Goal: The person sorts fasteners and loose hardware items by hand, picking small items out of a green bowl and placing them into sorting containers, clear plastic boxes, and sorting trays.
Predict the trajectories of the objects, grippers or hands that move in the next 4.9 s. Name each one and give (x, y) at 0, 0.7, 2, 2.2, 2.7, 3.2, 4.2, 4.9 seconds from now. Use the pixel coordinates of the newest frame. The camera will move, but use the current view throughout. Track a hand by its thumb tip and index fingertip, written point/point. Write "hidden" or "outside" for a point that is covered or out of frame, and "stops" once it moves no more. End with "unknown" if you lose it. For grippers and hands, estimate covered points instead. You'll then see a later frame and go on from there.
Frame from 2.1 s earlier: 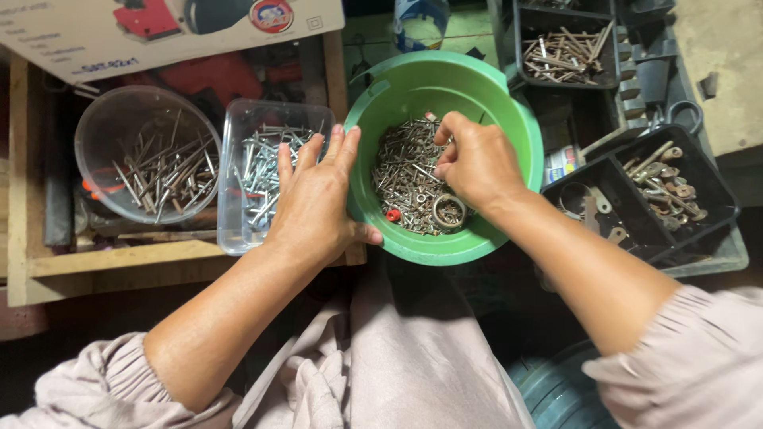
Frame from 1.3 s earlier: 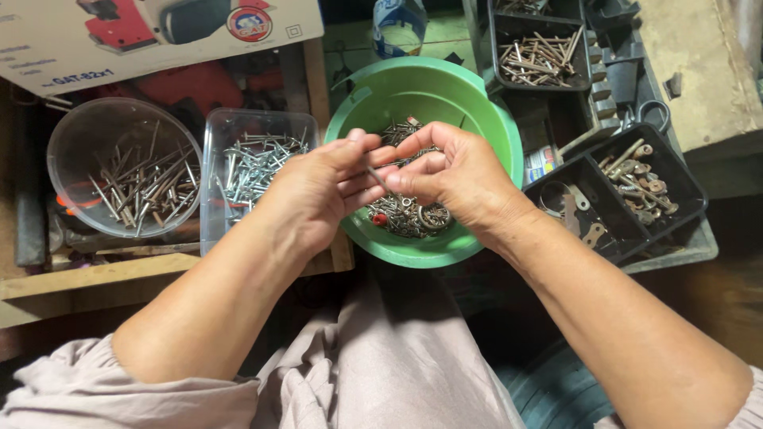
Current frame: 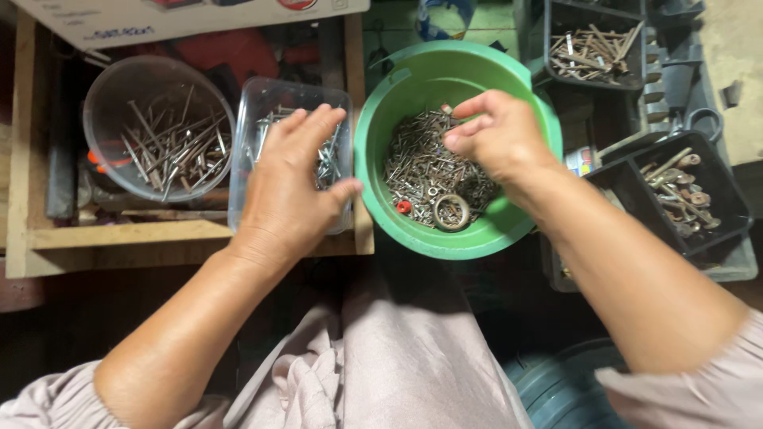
left hand: (355, 176)/(334, 108) (392, 239)/(378, 116) (395, 234)/(384, 116) (395, 236)/(385, 118) (393, 235)/(388, 116) (354, 108)/(357, 105) (362, 182)/(356, 118) (396, 176)/(401, 117)
right hand: (451, 143)/(456, 112) (463, 157)/(459, 136) (460, 171)/(451, 147) (472, 163)/(470, 143) (461, 171)/(461, 143) (452, 150)/(451, 119) (411, 171)/(406, 147) (528, 112)/(526, 103)

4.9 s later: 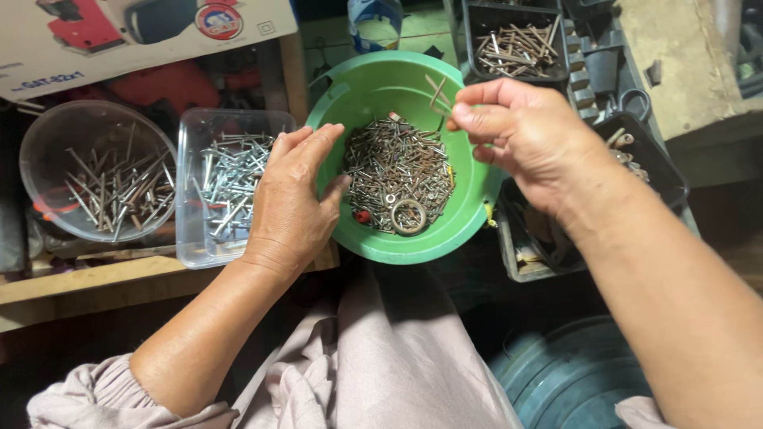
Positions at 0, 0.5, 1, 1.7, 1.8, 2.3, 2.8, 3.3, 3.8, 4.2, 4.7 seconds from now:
wide metal ring: (408, 216) (408, 216) (408, 216) (408, 216) (408, 216) (408, 216) (408, 216) (393, 215) (417, 152) (419, 156) (420, 161)
left hand: (344, 185)/(339, 127) (345, 191)/(342, 143) (341, 193)/(339, 142) (371, 248)/(346, 128) (372, 249)/(342, 128) (368, 253)/(337, 131) stops

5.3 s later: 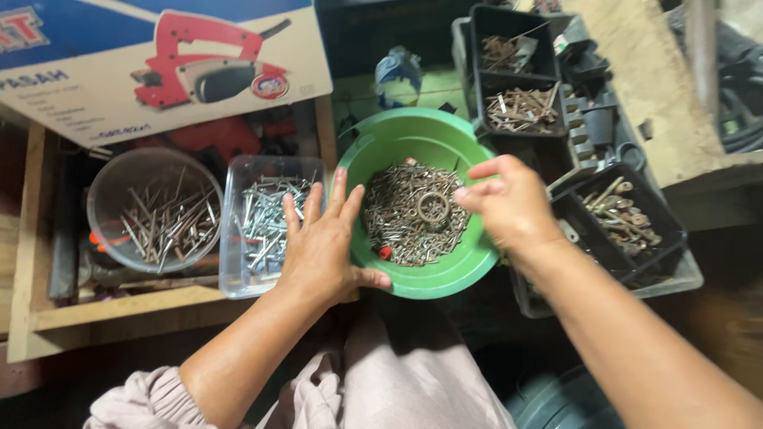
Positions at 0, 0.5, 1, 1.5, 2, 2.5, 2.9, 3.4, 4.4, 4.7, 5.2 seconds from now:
right hand: (457, 196)/(469, 173) (517, 106)/(536, 79) (443, 227)/(439, 178) (426, 242)/(419, 218) (401, 223)/(387, 213) (452, 180)/(450, 176) (456, 176)/(453, 170) (445, 220)/(447, 200) (534, 82)/(553, 72) (483, 172)/(488, 151) (432, 243)/(438, 223)

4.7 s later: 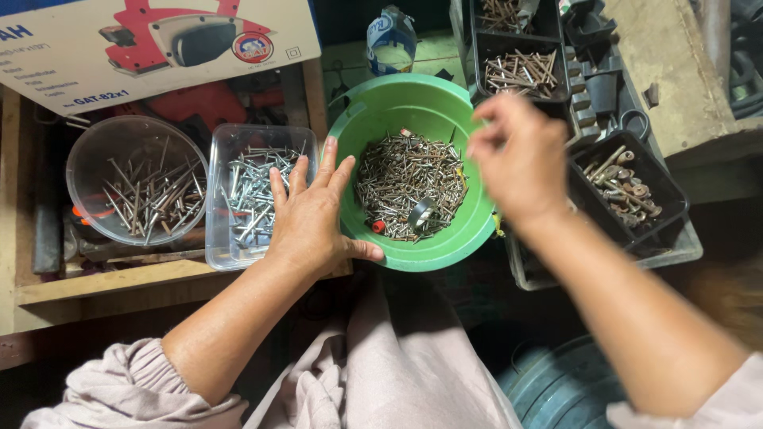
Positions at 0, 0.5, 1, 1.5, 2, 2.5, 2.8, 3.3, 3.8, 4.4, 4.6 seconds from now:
wide metal ring: (421, 213) (421, 213) (421, 213) (416, 220) (412, 226) (407, 227) (416, 238) stops
left hand: (378, 268)/(349, 155) (376, 269)/(346, 159) (375, 269)/(338, 162) (363, 271)/(340, 164) stops
right hand: (474, 141)/(479, 118) (421, 216)/(428, 195) (411, 226)/(423, 202) (413, 226)/(423, 213) (421, 222)/(421, 196) (417, 204)/(404, 170) (414, 188)/(401, 173) (381, 144)/(389, 126) (389, 222)/(383, 210) (438, 163)/(424, 157) (438, 170)/(425, 162)

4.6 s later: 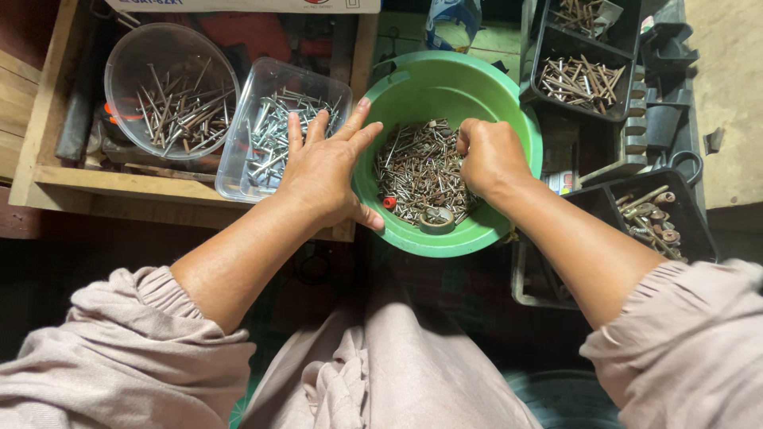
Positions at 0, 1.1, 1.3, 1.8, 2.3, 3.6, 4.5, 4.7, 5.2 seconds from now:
small silver screw: hidden (453, 117) (438, 110) outside hidden hidden hidden hidden hidden
right hand: (474, 157)/(463, 146) (464, 125)/(459, 113) (457, 115)/(449, 101) outside (479, 120)/(464, 117) (441, 178)/(436, 162) (468, 160)/(457, 144) (468, 163)/(455, 149) (466, 173)/(453, 149)

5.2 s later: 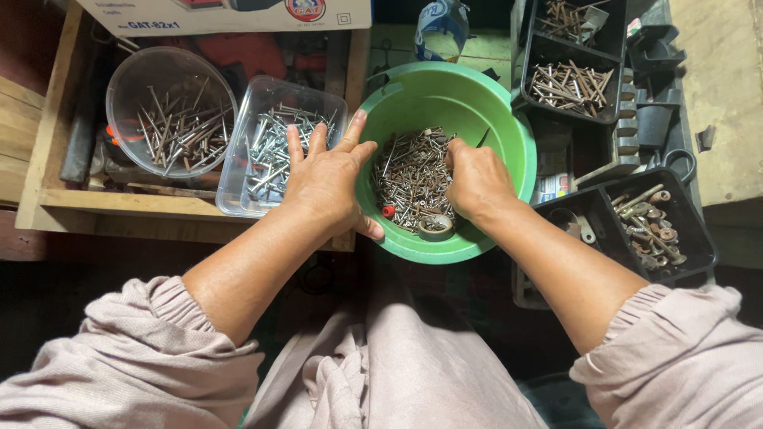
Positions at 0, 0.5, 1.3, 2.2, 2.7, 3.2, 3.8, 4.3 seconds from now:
right hand: (465, 180)/(451, 158) (454, 193)/(452, 172) (462, 163)/(458, 152) (445, 190)/(452, 174) outside (456, 187)/(452, 170) (453, 189)/(445, 174) (447, 194)/(439, 187)

